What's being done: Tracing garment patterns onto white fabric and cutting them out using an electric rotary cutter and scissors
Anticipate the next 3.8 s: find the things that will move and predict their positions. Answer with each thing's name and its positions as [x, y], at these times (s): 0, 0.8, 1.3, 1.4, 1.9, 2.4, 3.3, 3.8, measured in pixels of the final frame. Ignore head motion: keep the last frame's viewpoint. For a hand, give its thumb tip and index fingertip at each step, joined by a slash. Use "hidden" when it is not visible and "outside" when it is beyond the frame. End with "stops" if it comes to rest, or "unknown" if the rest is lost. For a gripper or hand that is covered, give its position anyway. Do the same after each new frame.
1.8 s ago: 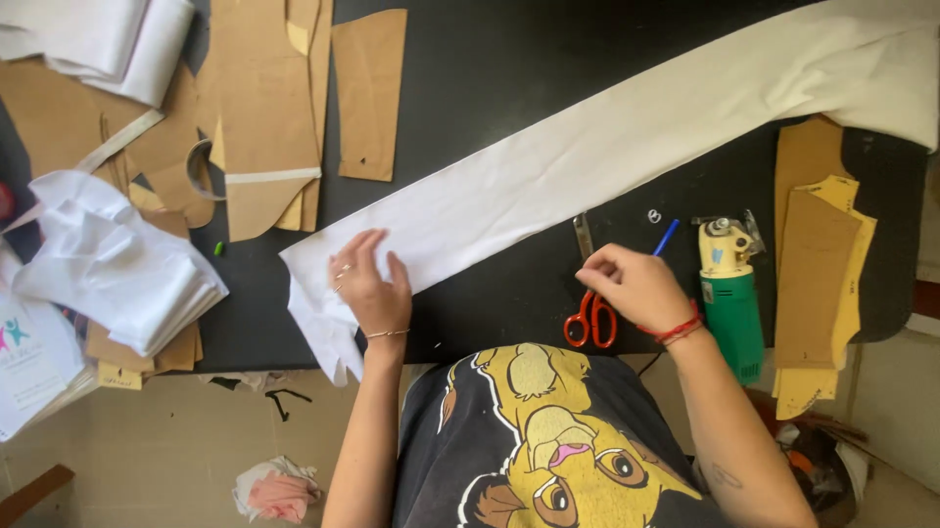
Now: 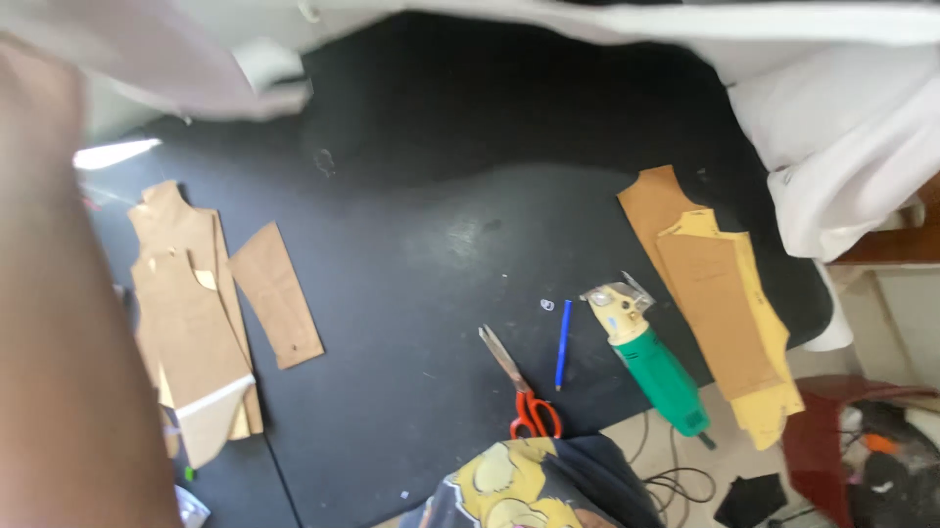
white fabric: [632, 26] [607, 137] [613, 154] [623, 143] [622, 109] [615, 94] [624, 101] [579, 179]
stack of brown and yellow patterns: [715, 301] [715, 301] [715, 301] [715, 301] [723, 313] [845, 420] outside hidden
right hand: [905, 55]/[905, 57] [782, 161]/[771, 140] [787, 266]/[799, 226] [796, 305]/[843, 281] [744, 354]/[757, 354] [844, 480]/[861, 477] outside [754, 316]/[733, 319]

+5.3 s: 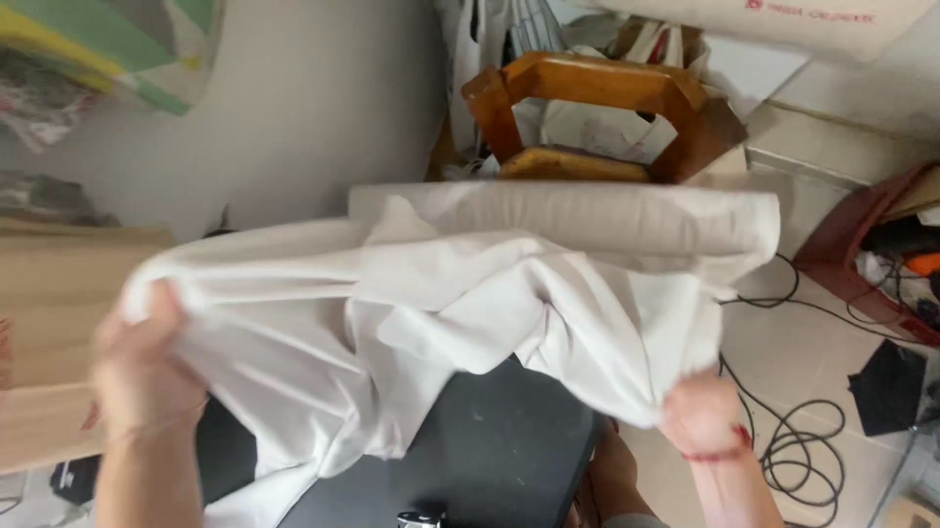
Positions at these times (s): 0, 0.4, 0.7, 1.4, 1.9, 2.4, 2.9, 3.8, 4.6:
white fabric: [441, 308] [411, 398] [378, 432] [355, 394] [355, 394] [355, 394] [355, 394] [355, 394] [356, 405]
green electric rotary cutter: [421, 519] [421, 519] [421, 519] [421, 519] outside outside outside outside outside
blue pen: outside outside outside outside outside outside outside outside [424, 462]
right hand: [678, 373]/[664, 329] outside/[687, 448] outside outside outside outside outside outside [416, 514]/[419, 460]

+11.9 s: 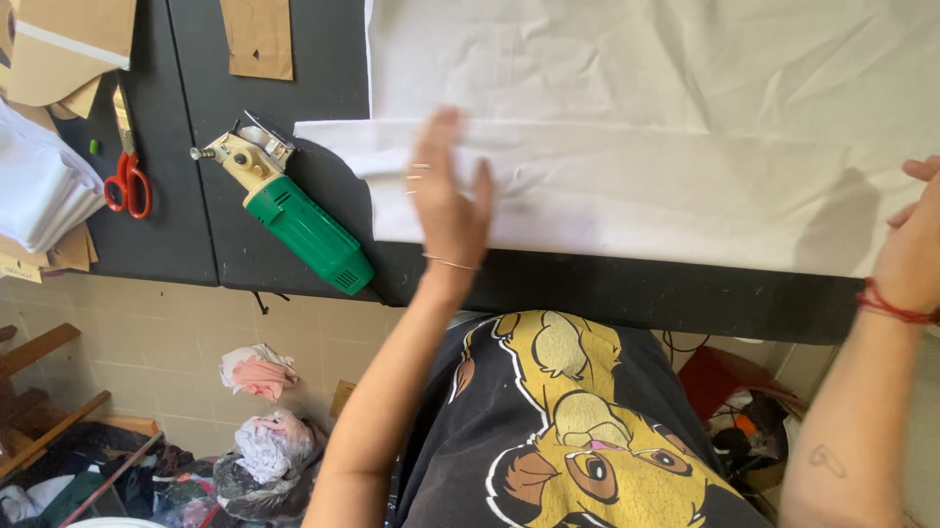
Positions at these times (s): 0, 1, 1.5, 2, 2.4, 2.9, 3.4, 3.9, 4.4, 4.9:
white fabric: [646, 132] [644, 124] [648, 142] [651, 148] [657, 138] [586, 40] stops
blue pen: hidden [747, 212] [882, 241] [886, 301] [888, 237] [760, 218] [582, 218] [556, 203] [552, 206] [407, 136]
brown pattern with white tape: [66, 37] [66, 37] [66, 37] [66, 37] [66, 37] [66, 37] [66, 37] outside outside outside
left hand: [476, 159]/[456, 117] [459, 182]/[426, 130] [369, 199]/[356, 188] [352, 253]/[337, 234] [363, 187]/[351, 176] [530, 230]/[533, 183] [243, 118]/[223, 93] outside outside unknown
right hand: outside/[922, 165] [723, 201]/[743, 167] [893, 225]/[885, 217] [896, 218]/[889, 214] [902, 211]/[907, 208] [722, 200]/[743, 179] [554, 219]/[569, 185] [534, 194]/[557, 165] [532, 198]/[553, 169] [362, 127]/[373, 65]

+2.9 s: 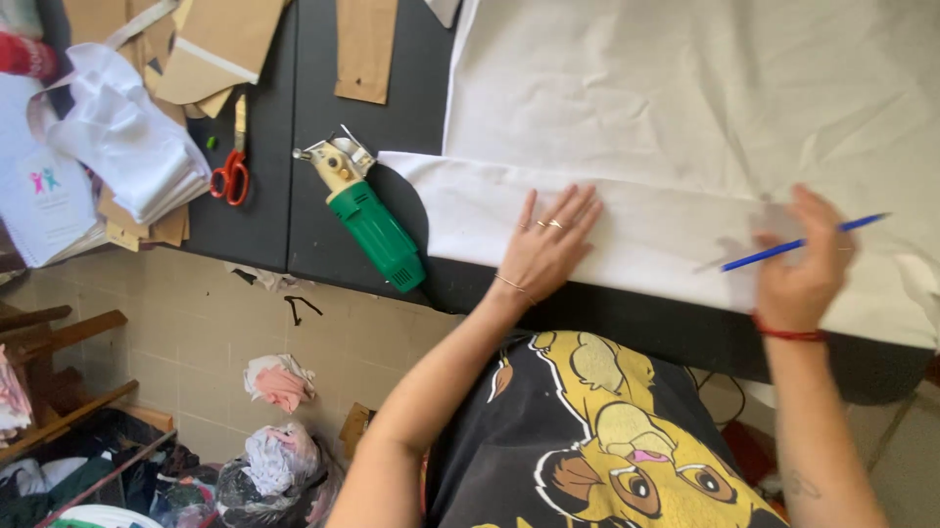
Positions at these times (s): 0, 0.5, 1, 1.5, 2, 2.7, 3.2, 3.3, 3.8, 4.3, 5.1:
blue pen: [803, 242] [630, 233] [607, 216] [604, 218] [499, 124] [588, 187] [649, 204] [701, 212] [626, 199] [608, 193] [758, 193]
brown pattern with white tape: [228, 37] [228, 37] outside outside outside stops
brown bodysuit pattern piece: hidden hidden hidden hidden outside [534, 139] [594, 134] [639, 139] [686, 144] stops
brown bodysuit pattern piece: hidden hidden hidden hidden hidden outside [487, 95] [487, 95] [525, 117] [517, 123] [679, 151]
brown bodysuit pattern piece: hidden hidden hidden hidden hidden hidden outside outside outside outside [504, 98]
left hand: [580, 241]/[588, 197] [350, 117]/[339, 96] outside outside outside [500, 136]/[476, 92] [541, 166]/[537, 118] [555, 172]/[557, 135] [503, 180]/[483, 139] [507, 171]/[503, 169] [469, 152]/[476, 142]
right hand: [767, 224]/[787, 206] [603, 232]/[621, 201] [588, 207]/[611, 182] [585, 211]/[608, 185] [465, 114]/[480, 69] [556, 172]/[595, 142] [617, 186]/[661, 155] [670, 191]/[712, 168] [599, 196]/[615, 179] [579, 186]/[607, 163] [712, 184]/[749, 172]

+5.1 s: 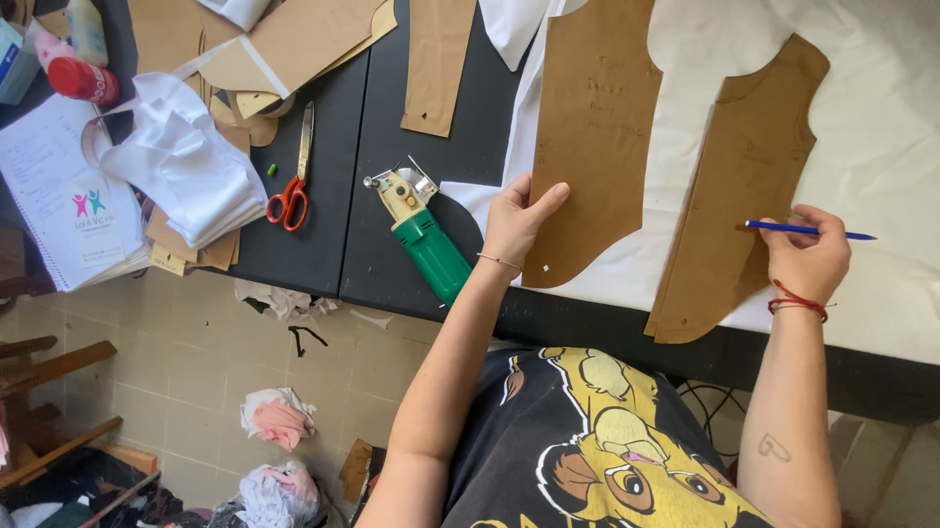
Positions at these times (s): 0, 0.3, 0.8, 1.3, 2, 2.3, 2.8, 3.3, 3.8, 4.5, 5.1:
blue pen: [808, 230] [802, 225] [753, 162] [702, 182] [857, 189] [815, 306] [824, 319] [830, 317] stops
brown bodysuit pattern piece: [679, 257] [649, 213] [597, 136] [619, 281] [636, 258] [635, 265] stops
brown bodysuit pattern piece: [739, 191] [733, 192] [698, 183] [677, 237] [722, 153] [735, 169] stops
brown bodysuit pattern piece: [592, 139] [479, 84] [419, 110] [419, 110] [419, 110] [419, 110] [419, 110] [419, 110] [419, 110] hidden hidden
left hand: [563, 187]/[562, 179] [459, 106]/[448, 90] [595, 223]/[599, 204] [593, 282]/[607, 288] [554, 292]/[548, 310] [543, 290]/[539, 299] [530, 291]/[530, 316] [537, 287]/[530, 313] [631, 282]/[621, 237] [612, 292]/[591, 244] [616, 297]/[586, 237]
right hand: [763, 221]/[797, 211] [763, 219]/[790, 207] [749, 166]/[762, 143] [697, 198]/[691, 191] [804, 184]/[836, 191] [787, 308]/[795, 283] [785, 309]/[796, 298] [791, 301]/[807, 299] [791, 303]/[802, 295] [792, 303]/[810, 297] [795, 303]/[817, 295]

